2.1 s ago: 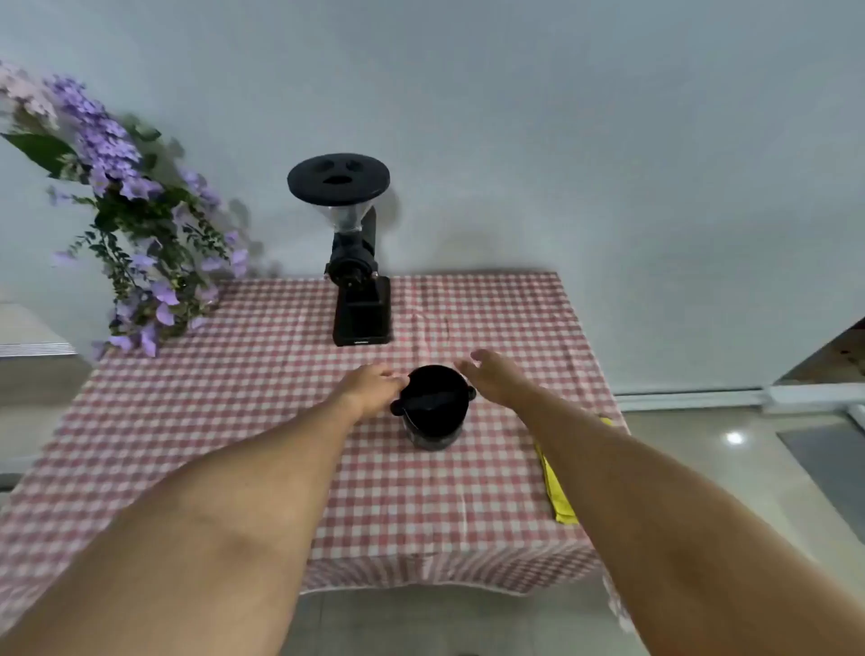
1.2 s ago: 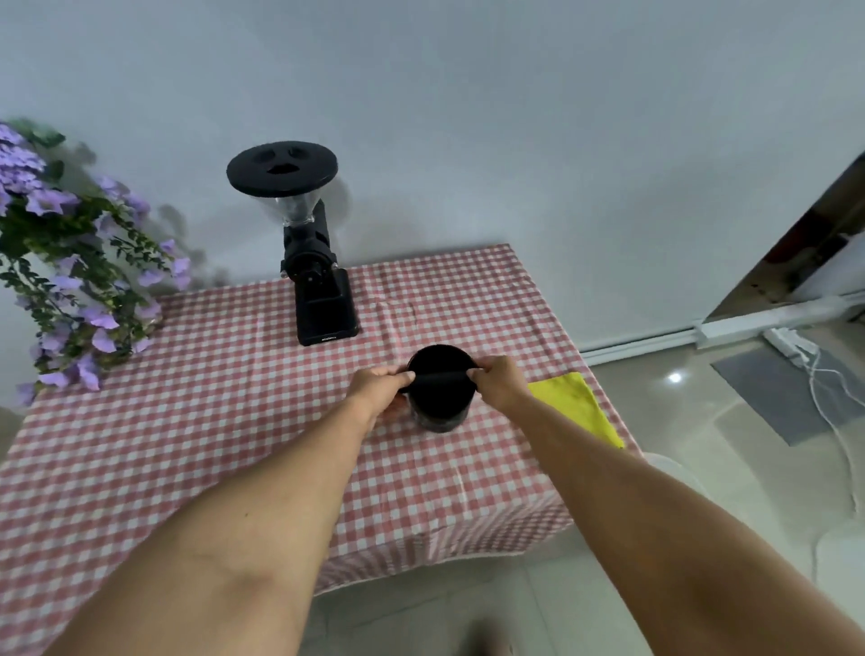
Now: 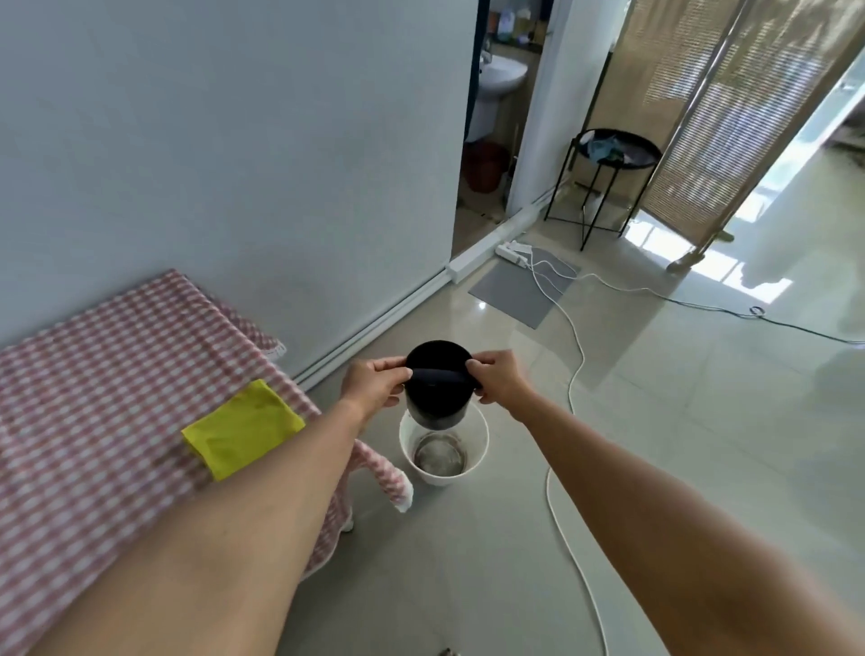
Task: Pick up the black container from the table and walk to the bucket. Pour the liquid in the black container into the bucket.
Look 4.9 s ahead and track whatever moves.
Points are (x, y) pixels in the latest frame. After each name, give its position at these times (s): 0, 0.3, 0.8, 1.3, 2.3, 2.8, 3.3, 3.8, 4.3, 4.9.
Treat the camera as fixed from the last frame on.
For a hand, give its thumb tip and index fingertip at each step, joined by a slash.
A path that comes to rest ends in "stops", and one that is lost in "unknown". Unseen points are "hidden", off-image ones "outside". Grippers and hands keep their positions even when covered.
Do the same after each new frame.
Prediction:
black container with crossbar: (439, 383) (455, 361) (444, 332) (442, 332) (446, 406) (446, 408) (440, 403) (445, 404) (439, 407) (449, 386)
left hand: (408, 376)/(408, 364) (430, 347)/(426, 341) (430, 316)/(435, 324) (428, 331)/(428, 325) (440, 404)/(430, 398) (450, 411)/(431, 400) (447, 424)/(435, 393) (448, 429)/(447, 396) (446, 427)/(434, 398) (436, 385)/(434, 384)
right hand: (475, 368)/(467, 380) (488, 358)/(473, 360) (472, 323)/(463, 316) (460, 321)/(459, 324) (459, 400)/(456, 397) (481, 416)/(481, 409) (485, 436)/(484, 413) (488, 440)/(484, 413) (486, 437)/(483, 413) (465, 375)/(459, 370)

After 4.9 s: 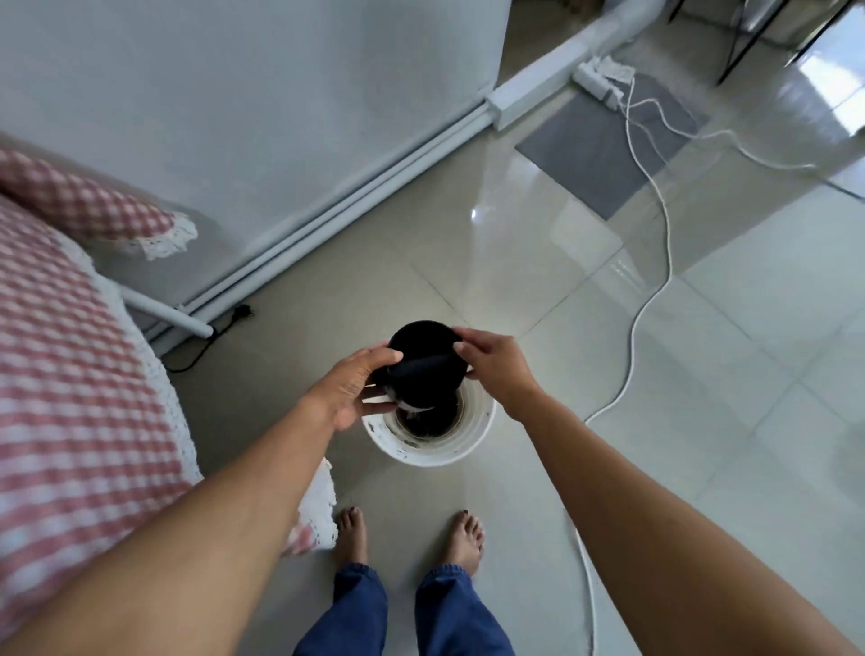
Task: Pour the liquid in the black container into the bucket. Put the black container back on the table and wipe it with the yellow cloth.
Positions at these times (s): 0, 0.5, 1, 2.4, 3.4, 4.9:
black container with crossbar: (424, 364) (219, 348) outside outside outside outside
left hand: (400, 360)/(400, 352) (134, 301)/(180, 314) unknown
right hand: (458, 347)/(450, 332) (298, 291)/(233, 285) unknown

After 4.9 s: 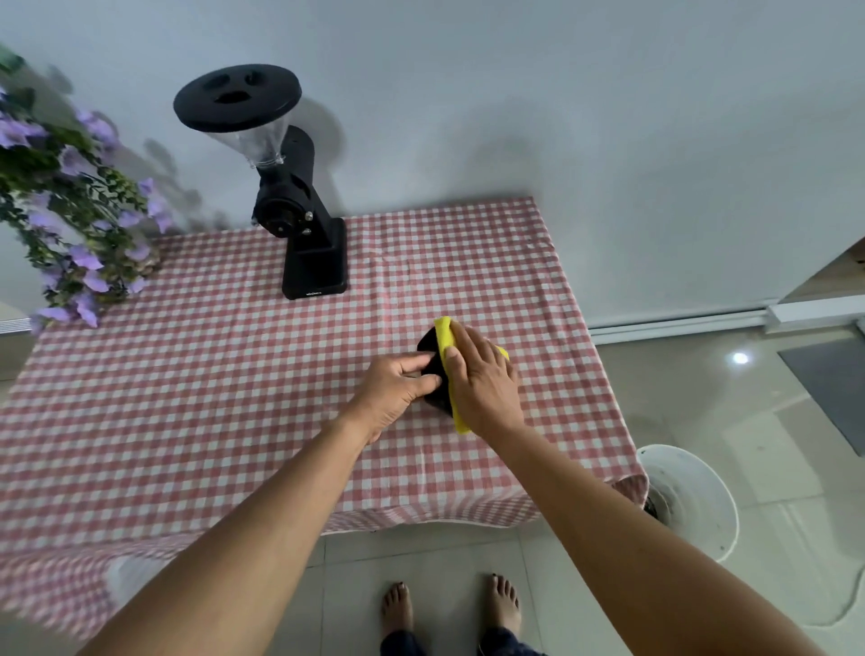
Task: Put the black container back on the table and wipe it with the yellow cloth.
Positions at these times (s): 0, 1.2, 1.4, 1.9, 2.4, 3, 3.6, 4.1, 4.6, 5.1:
black container with crossbar: (437, 369) (429, 371) (439, 375) (437, 378) (433, 378) (419, 379) (413, 376) (411, 370) (399, 374) (393, 385)
yellow cloth: (457, 368) (455, 360) (464, 374) (467, 377) (468, 382) (440, 360) (438, 359) (443, 377) (435, 381) (435, 385)
left hand: (436, 380)/(436, 356) (423, 357)/(425, 335) (420, 365)/(424, 341) (416, 372)/(424, 348) (406, 371)/(412, 356) (416, 362)/(415, 345) (407, 361)/(406, 344) (396, 367)/(391, 353) (382, 373)/(389, 357) (383, 365)/(384, 343)
right hand: (453, 348)/(457, 320) (448, 348)/(450, 325) (477, 345)/(465, 337) (476, 350)/(461, 356) (477, 352)/(460, 368) (436, 330)/(436, 316) (438, 339)/(434, 318) (451, 357)/(450, 336) (433, 361)/(435, 338) (417, 367)/(419, 342)

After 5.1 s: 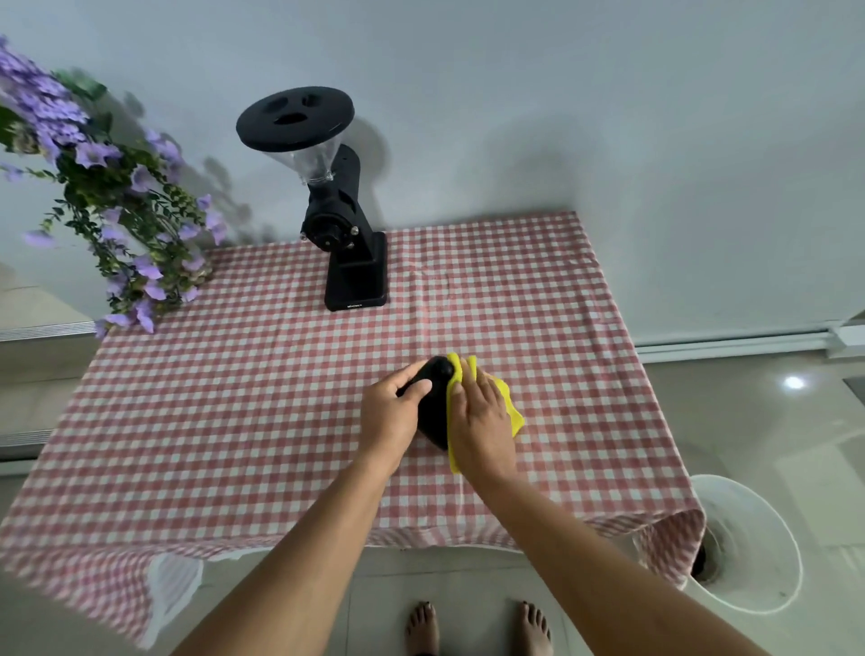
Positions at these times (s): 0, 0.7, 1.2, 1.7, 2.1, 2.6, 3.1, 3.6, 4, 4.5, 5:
black container with crossbar: (434, 402) (434, 404) (441, 403) (439, 405) (445, 392) (449, 373) (452, 383) (448, 394) (452, 397) (456, 409) (448, 402)
yellow cloth: (473, 402) (463, 395) (477, 402) (470, 403) (478, 394) (481, 368) (487, 390) (474, 392) (483, 402) (494, 416) (482, 404)
left hand: (424, 381)/(425, 359) (422, 387)/(428, 361) (423, 387)/(427, 362) (445, 365)/(433, 366) (440, 388)/(435, 371) (444, 401)/(440, 374) (442, 420)/(426, 356) (435, 393)/(434, 358) (438, 401)/(444, 364) (431, 411)/(445, 375) (431, 401)/(444, 366)
right hand: (460, 384)/(461, 358) (452, 361)/(441, 341) (476, 366)/(469, 353) (478, 374)/(468, 368) (488, 368)/(476, 361) (487, 352)/(481, 332) (498, 361)/(483, 353) (482, 381)/(478, 359) (493, 377)/(483, 362) (495, 378)/(485, 407) (483, 384)/(474, 367)

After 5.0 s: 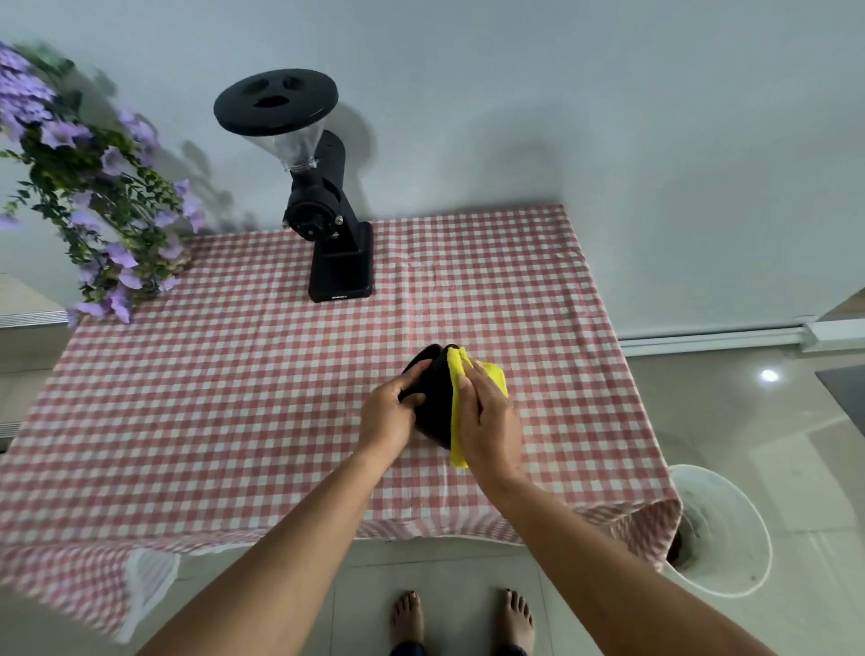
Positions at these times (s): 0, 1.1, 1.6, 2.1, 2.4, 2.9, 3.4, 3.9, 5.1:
black container with crossbar: (432, 395) (448, 378) (452, 378) (426, 352) (444, 367) (432, 368) (442, 387) (451, 408) (432, 385)
yellow cloth: (466, 396) (485, 403) (493, 376) (459, 333) (485, 405) (464, 405) (471, 420) (486, 422) (473, 428)
left hand: (416, 394)/(428, 358) (419, 372)/(438, 335) (423, 371)/(445, 335) (406, 358)/(402, 322) (411, 366)/(426, 327) (425, 368)/(412, 334) (429, 358)/(410, 335) (444, 399)/(440, 374) (419, 374)/(420, 345)
right hand: (468, 377)/(459, 359) (481, 337)/(464, 326) (475, 323)/(455, 327) (458, 347)/(459, 313) (483, 333)/(464, 328) (461, 373)/(456, 357) (484, 385)/(471, 355) (487, 395)/(470, 369) (470, 382)/(481, 402)

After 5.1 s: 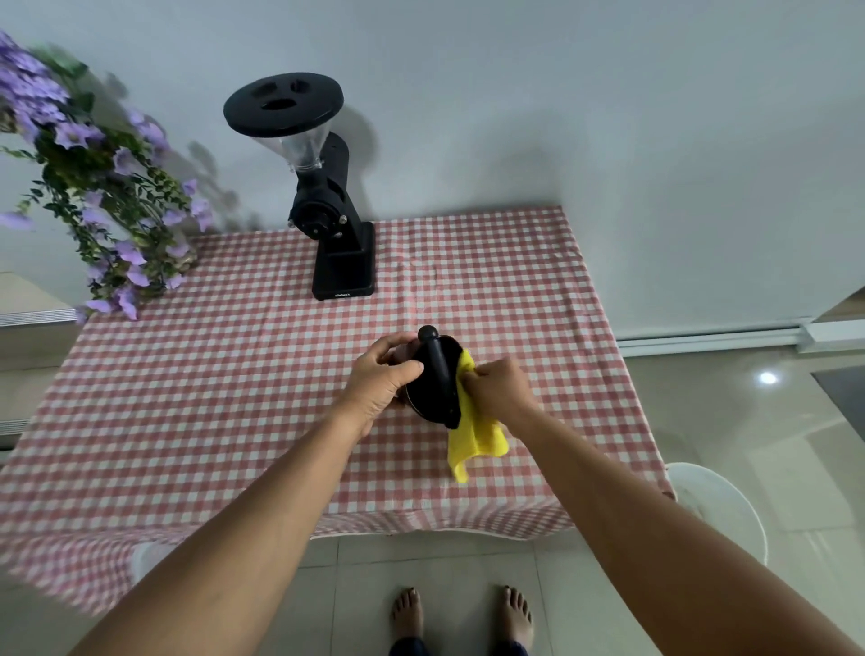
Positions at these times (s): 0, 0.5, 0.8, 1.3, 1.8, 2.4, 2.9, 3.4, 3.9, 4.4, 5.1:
black container with crossbar: (434, 379) (439, 377) (444, 374) (445, 388) (430, 360) (422, 347) (414, 329) (412, 328) (413, 327) (432, 339) (432, 325)
yellow cloth: (473, 421) (477, 390) (482, 418) (443, 347) (477, 365) (465, 331) (450, 386) (452, 391) (442, 371) (448, 307) (476, 326)
left hand: (421, 368)/(421, 340) (425, 365)/(429, 333) (438, 353)/(433, 334) (440, 372)/(429, 356) (422, 350)/(406, 341) (421, 339)/(397, 321) (416, 327)/(388, 308) (410, 324)/(389, 311) (406, 322)/(395, 318) (422, 324)/(407, 314) (418, 315)/(411, 320)
right hand: (471, 377)/(481, 395) (468, 343)/(459, 345) (481, 356)/(471, 366) (451, 347)/(444, 335) (476, 333)/(469, 323) (472, 352)/(462, 326) (448, 353)/(431, 324) (448, 357)/(429, 327) (447, 357)/(419, 340) (464, 332)/(440, 308) (478, 352)/(470, 299)

